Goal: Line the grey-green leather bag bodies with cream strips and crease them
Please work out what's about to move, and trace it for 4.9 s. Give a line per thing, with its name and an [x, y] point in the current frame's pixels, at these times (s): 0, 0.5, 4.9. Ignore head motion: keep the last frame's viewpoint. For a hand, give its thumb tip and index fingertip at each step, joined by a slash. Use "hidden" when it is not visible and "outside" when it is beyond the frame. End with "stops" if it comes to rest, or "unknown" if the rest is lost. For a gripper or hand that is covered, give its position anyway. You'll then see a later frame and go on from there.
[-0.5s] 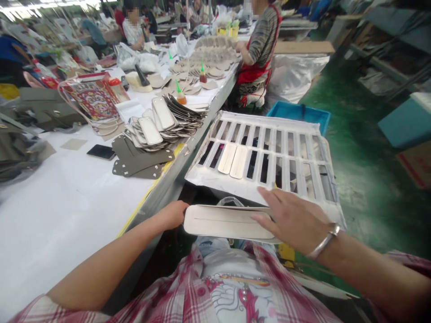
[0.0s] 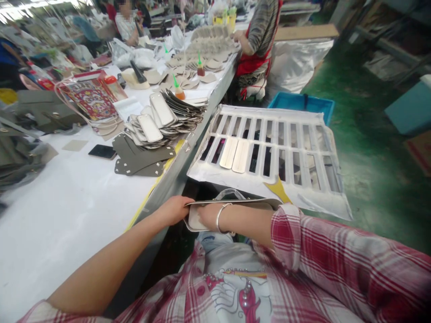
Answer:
left hand: [188, 208]/[195, 210] [188, 210]/[193, 211] [194, 211]/[190, 221]

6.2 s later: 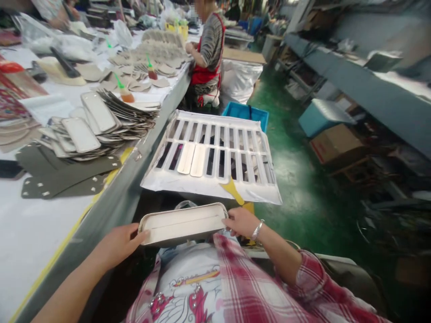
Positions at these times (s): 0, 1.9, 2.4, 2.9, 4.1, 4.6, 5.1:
left hand: [150, 230]/[138, 241] [142, 229]/[137, 240] [142, 229]/[130, 238] [139, 218]/[134, 240] [142, 222]/[137, 236] [145, 223]/[139, 229] [149, 224]/[143, 228]

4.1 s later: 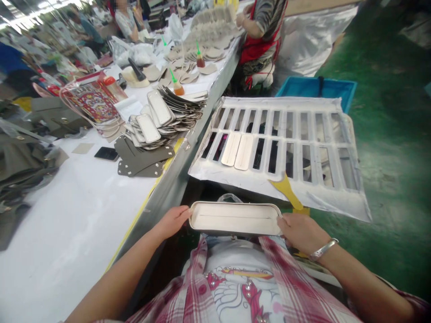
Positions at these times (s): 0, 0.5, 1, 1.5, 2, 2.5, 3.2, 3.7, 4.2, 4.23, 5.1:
left hand: [191, 211]/[187, 222] [194, 212]/[188, 216] [197, 213]/[191, 215] [244, 236]/[252, 227] [244, 233]/[253, 227] [244, 231]/[256, 225] [198, 216]/[191, 215] [243, 211]/[250, 200] [255, 213]/[260, 213] [255, 213]/[260, 213] [255, 221]/[263, 209]
right hand: [280, 217]/[287, 232] [279, 218]/[284, 233] [278, 212]/[285, 236] [280, 221]/[284, 237] [278, 215]/[284, 231] [269, 217]/[284, 224] [268, 223]/[285, 230] [271, 211]/[268, 203] [272, 209]/[269, 212] [272, 210]/[269, 212] [266, 212]/[270, 213]

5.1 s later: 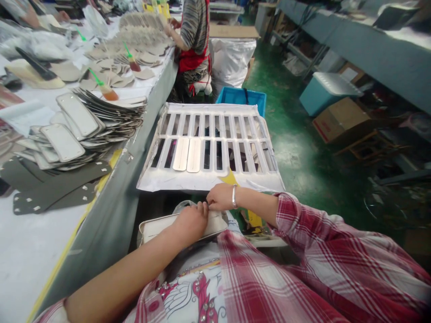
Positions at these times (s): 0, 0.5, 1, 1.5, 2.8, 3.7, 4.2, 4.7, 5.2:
grey-green leather bag body with cream lining: [183, 228] [181, 227] [176, 226] [175, 228] [182, 228] [179, 229] [169, 229] [179, 228] [181, 230]
left hand: [202, 218]/[208, 204] [169, 221]/[183, 212] [151, 220]/[164, 214] [146, 230]/[162, 218] [160, 229]/[168, 218] [156, 225]/[163, 216] [139, 226]/[151, 219] [176, 223]/[181, 211] [185, 217]/[194, 215]
right hand: [209, 207]/[214, 207] [200, 209]/[193, 205] [183, 211]/[178, 212] [167, 214]/[162, 214] [207, 204]/[200, 197] [174, 218]/[169, 214] [171, 216]/[172, 216] [208, 207]/[203, 202] [209, 208]/[206, 207]

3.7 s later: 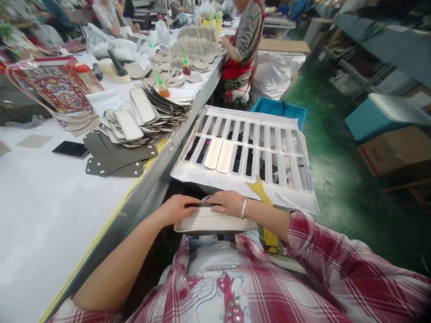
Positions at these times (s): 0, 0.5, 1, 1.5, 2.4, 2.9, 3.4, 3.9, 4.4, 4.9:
grey-green leather bag body with cream lining: [214, 219] [206, 216] [215, 218] [216, 221] [216, 215] [216, 217] [216, 217] [214, 218] [214, 216] [214, 214]
left hand: [196, 209]/[201, 204] [183, 206]/[190, 204] [214, 213]/[218, 203] [224, 209]/[230, 210] [236, 230]/[237, 218] [236, 232]/[235, 234] [242, 228]/[239, 224] [243, 225]/[239, 226] [239, 226]/[235, 225] [225, 222]/[220, 225]
right hand: [211, 208]/[206, 203] [209, 205]/[208, 206] [244, 207]/[239, 201] [244, 208]/[240, 206] [256, 231]/[253, 228] [258, 230]/[255, 234] [257, 231]/[253, 234] [252, 228]/[261, 230] [245, 223]/[242, 237] [243, 223]/[238, 231]

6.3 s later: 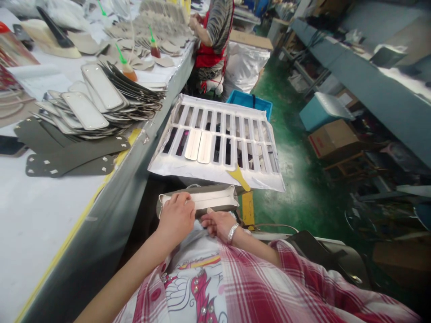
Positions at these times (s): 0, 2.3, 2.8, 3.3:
left hand: [193, 209]/[193, 211] [193, 220]/[192, 188] [210, 217]/[206, 189] [232, 209]/[226, 186]
right hand: [207, 207]/[202, 218] [205, 239]/[204, 237] [249, 185]/[251, 182] [245, 174]/[246, 175]

